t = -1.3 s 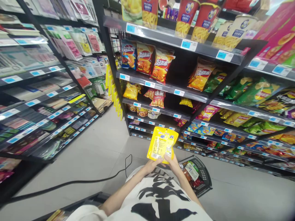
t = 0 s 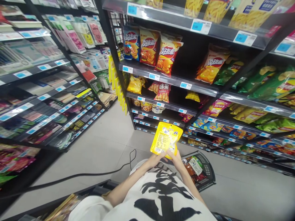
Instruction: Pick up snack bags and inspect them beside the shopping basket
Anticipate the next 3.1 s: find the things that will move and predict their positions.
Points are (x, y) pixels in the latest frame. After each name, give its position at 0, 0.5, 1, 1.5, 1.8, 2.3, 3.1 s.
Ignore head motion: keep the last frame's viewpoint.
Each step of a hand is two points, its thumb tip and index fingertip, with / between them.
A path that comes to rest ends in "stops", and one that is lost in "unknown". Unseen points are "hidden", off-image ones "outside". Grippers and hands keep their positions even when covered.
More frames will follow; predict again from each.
left hand: (167, 153)/(171, 151) (167, 155)/(169, 152) (167, 153)/(170, 156) (167, 152)/(171, 155) (167, 153)/(168, 159) (164, 150)/(167, 159) (167, 151)/(170, 158)

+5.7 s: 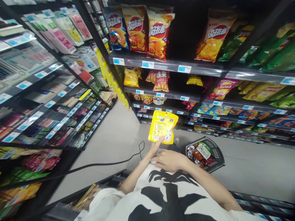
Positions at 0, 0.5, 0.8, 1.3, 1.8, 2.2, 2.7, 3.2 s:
left hand: (164, 137)/(161, 130) (158, 135)/(160, 131) (161, 138)/(159, 149) (161, 138)/(158, 148) (161, 140)/(158, 149) (162, 140)/(160, 148) (162, 139)/(162, 149) unknown
right hand: (156, 166)/(153, 164) (157, 156)/(154, 162) (162, 140)/(157, 148) (161, 141)/(159, 144) (162, 141)/(159, 143) (165, 138)/(160, 142) (165, 137)/(162, 146) (164, 139)/(162, 147)

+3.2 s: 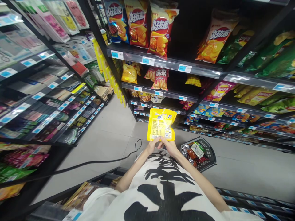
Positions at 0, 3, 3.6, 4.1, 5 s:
yellow snack bag: (161, 125) (163, 125) (166, 128) (162, 128) (169, 131)
right hand: (161, 137)/(159, 145) (162, 135)/(162, 139) (164, 140)/(166, 145) (158, 145)/(162, 148) (172, 129)/(173, 127)

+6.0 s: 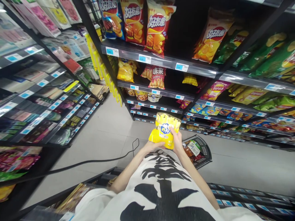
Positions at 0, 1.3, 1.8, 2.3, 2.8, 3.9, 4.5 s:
yellow snack bag: (165, 131) (164, 130) (164, 129) (164, 130) (163, 129) (160, 125) (160, 125)
left hand: (165, 143)/(165, 137) (164, 142)/(164, 138) (164, 141)/(164, 137) (164, 141)/(164, 138) (165, 141)/(164, 138) (162, 137)/(162, 136) (158, 134)/(163, 134)
right hand: (169, 128)/(169, 128) (166, 131)/(167, 128) (168, 130)/(167, 127) (167, 130)/(168, 129) (167, 130)/(167, 127) (160, 138)/(161, 131) (160, 137)/(161, 131)

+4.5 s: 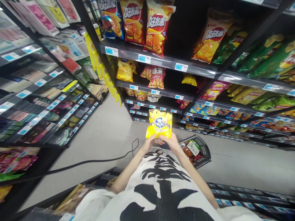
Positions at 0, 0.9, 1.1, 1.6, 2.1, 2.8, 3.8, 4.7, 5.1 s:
yellow snack bag: (159, 125) (161, 123) (161, 123) (162, 123) (161, 124) (161, 124) (161, 123) (164, 135) (164, 136)
left hand: (157, 134)/(163, 134) (157, 132)/(160, 133) (157, 132)/(160, 133) (157, 132)/(160, 134) (157, 133)/(160, 134) (157, 132)/(160, 135) (157, 134)/(155, 124) (163, 151)/(166, 143) (166, 153)/(169, 153)
right hand: (160, 137)/(161, 131) (161, 135)/(161, 130) (161, 136)/(162, 130) (161, 136)/(162, 131) (160, 137)/(162, 131) (161, 136)/(162, 131) (159, 135)/(162, 131) (171, 129)/(180, 121) (177, 127)/(179, 122)

